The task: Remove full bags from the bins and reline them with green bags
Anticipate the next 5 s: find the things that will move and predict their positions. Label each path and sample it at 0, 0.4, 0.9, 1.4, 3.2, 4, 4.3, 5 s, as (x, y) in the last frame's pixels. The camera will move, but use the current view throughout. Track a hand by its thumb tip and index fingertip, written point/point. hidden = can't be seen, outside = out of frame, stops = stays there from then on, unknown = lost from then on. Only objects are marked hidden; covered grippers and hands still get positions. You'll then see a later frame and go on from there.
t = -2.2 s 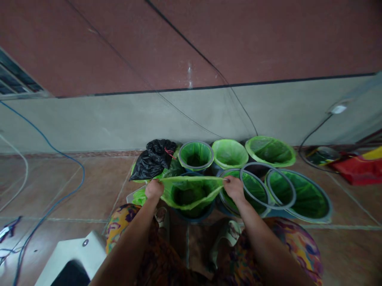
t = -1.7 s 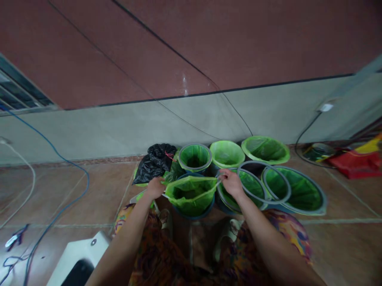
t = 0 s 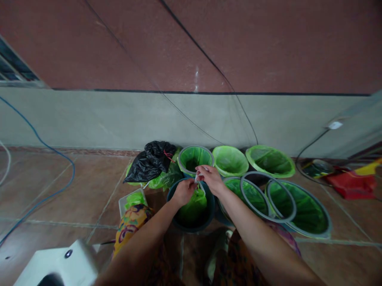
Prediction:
left hand: (196, 185)/(198, 189) (183, 178)/(187, 181) (186, 179)/(189, 182) (190, 181)/(192, 186) (194, 186)/(197, 187) (184, 186)/(185, 190) (190, 184)/(191, 187) (196, 185)/(195, 188)
right hand: (197, 167)/(195, 170) (212, 184)/(211, 183) (203, 168)/(199, 175) (198, 166)/(193, 181) (195, 189)/(190, 185) (204, 186)/(202, 189) (199, 182)/(198, 187) (197, 179)/(192, 176)

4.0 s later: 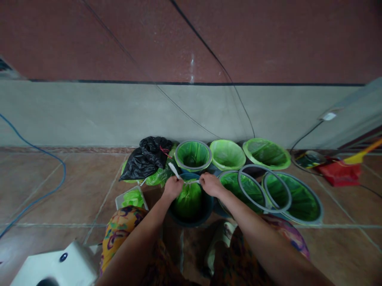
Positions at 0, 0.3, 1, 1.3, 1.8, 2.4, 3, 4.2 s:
left hand: (182, 183)/(183, 186) (188, 180)/(190, 183) (195, 181)/(193, 184) (194, 181)/(193, 183) (193, 185)/(190, 183) (192, 185)/(191, 184) (190, 184)/(195, 176) (197, 187)/(197, 180)
right hand: (202, 181)/(200, 184) (197, 178)/(196, 182) (195, 175)/(190, 172) (196, 182)/(193, 184) (195, 183)/(194, 184) (195, 189)/(195, 190) (196, 183)/(192, 187) (197, 182)/(195, 183)

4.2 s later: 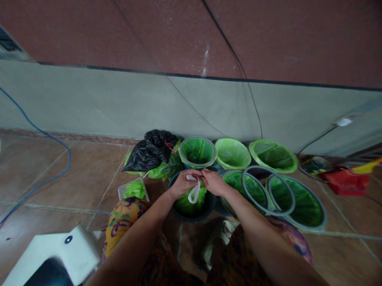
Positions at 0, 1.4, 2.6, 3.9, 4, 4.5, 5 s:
filled green trash bag with white drawstring: (192, 199) (191, 200) (190, 199) (146, 163) (147, 165) (145, 178) (125, 179)
empty green bin liner: (134, 190) (134, 190) (134, 190) (134, 190) (128, 196) (129, 202) (125, 207)
left hand: (202, 183)/(202, 176) (196, 181)/(195, 180) (196, 182)/(198, 183) (151, 186)/(145, 182) (147, 189)/(142, 187) (147, 198)/(143, 198) (144, 198)/(138, 199)
right hand: (201, 178)/(199, 179) (202, 180)/(201, 181) (195, 194)/(192, 186) (146, 160)/(148, 158) (150, 162)/(153, 159) (148, 175)/(146, 170) (131, 174)/(124, 169)

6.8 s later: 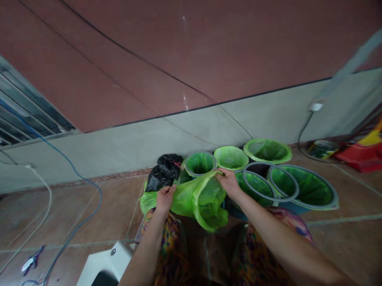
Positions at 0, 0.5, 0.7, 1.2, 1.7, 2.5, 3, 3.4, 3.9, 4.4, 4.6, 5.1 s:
empty green bin liner: (202, 200) (224, 208) (228, 207) (206, 190) (200, 189) (198, 181) (197, 188) (203, 191) (206, 197) (201, 196) (195, 198) (194, 197)
right hand: (214, 174)/(211, 174) (216, 173)/(211, 172) (208, 179)/(202, 178) (229, 175)/(220, 170) (239, 165)/(234, 160) (233, 164)/(232, 166) (235, 166)/(237, 166) (221, 175)/(222, 175) (220, 184)/(213, 181) (212, 182)/(210, 182) (208, 185)/(206, 185) (205, 193)/(200, 187)

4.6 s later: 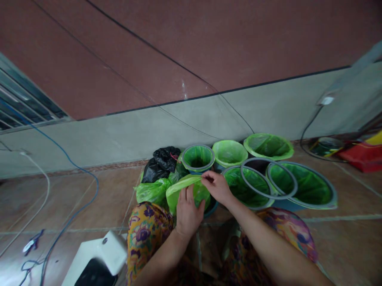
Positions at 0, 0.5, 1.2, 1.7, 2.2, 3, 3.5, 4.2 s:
empty green bin liner: (186, 193) (185, 192) (188, 192) (188, 189) (189, 192) (185, 193) (187, 205) (187, 207)
left hand: (202, 200)/(197, 186) (184, 178)/(186, 184) (185, 188)/(180, 180) (163, 189)/(164, 184) (164, 193)/(166, 201) (165, 188)/(165, 189) (178, 181)/(167, 172) (164, 185)/(169, 187)
right hand: (202, 180)/(200, 180) (198, 188)/(193, 182) (203, 177)/(201, 178) (209, 173)/(208, 174) (212, 172)/(210, 173) (207, 180)/(206, 181) (203, 194)/(202, 196) (212, 200)/(208, 201)

